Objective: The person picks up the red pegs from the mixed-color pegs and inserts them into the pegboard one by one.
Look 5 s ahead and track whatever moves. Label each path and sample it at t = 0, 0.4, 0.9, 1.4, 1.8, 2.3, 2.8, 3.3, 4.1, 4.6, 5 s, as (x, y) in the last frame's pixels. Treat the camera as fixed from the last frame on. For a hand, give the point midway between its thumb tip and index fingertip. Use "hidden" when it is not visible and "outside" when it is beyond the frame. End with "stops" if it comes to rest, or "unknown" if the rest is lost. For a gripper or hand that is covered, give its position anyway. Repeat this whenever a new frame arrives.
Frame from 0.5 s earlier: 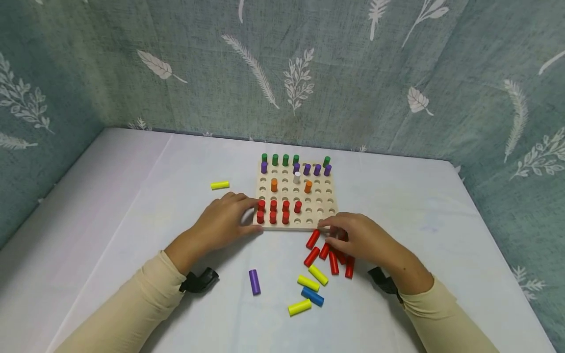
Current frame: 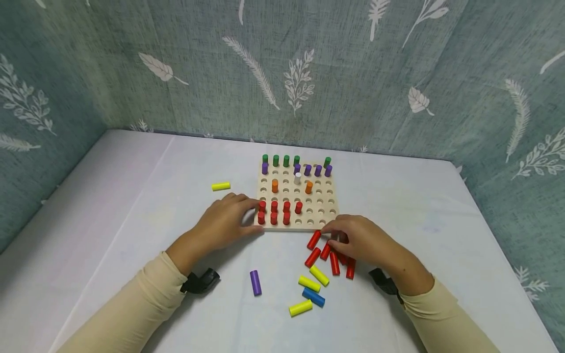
red peg: (327, 251) (326, 250) (323, 248) (321, 245) (319, 240) (308, 225) (302, 221) stops
right hand: (317, 240) (318, 245) (317, 247) (317, 247) (315, 243) (306, 229) (299, 223) stops

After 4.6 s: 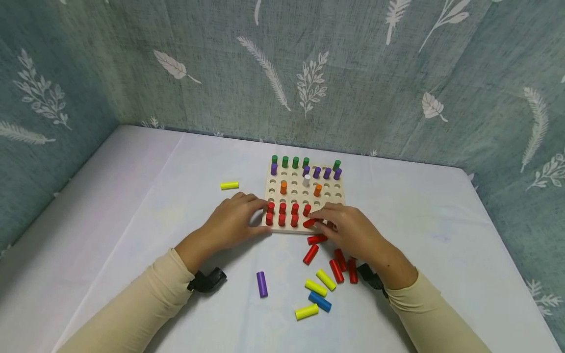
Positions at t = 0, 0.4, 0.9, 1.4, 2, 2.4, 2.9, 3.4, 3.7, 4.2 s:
right hand: (304, 224) (304, 225) (303, 225) (305, 223) (304, 238) (302, 252) stops

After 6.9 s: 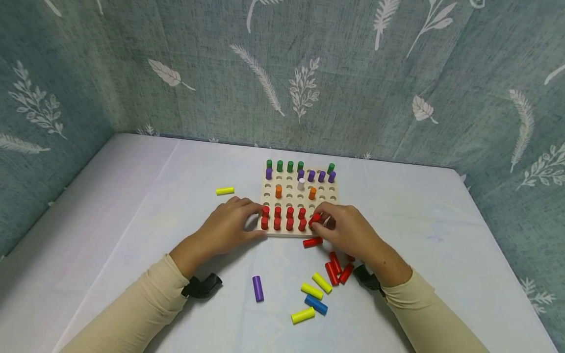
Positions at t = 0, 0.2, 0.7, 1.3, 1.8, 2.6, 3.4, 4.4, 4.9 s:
right hand: (305, 224) (304, 224) (304, 221) (305, 220) (304, 219) (307, 215) (304, 240) (304, 246) (303, 250)

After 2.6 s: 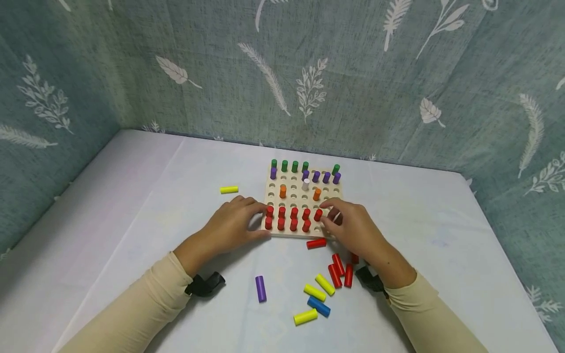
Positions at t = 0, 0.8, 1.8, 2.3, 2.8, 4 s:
right hand: (312, 215) (308, 241) (308, 247) (307, 251) (307, 251) (305, 242)

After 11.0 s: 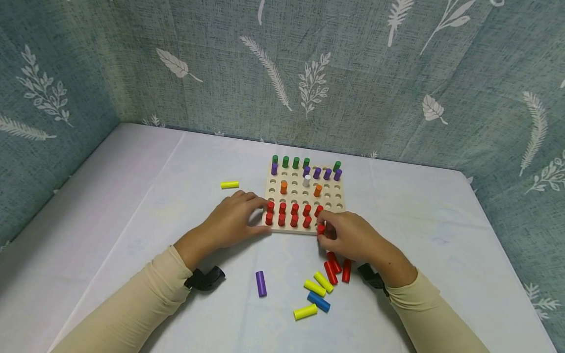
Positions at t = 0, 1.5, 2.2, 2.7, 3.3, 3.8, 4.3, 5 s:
right hand: (311, 235) (312, 233) (312, 226) (310, 226) (311, 227) (320, 243) (320, 252) (319, 255)

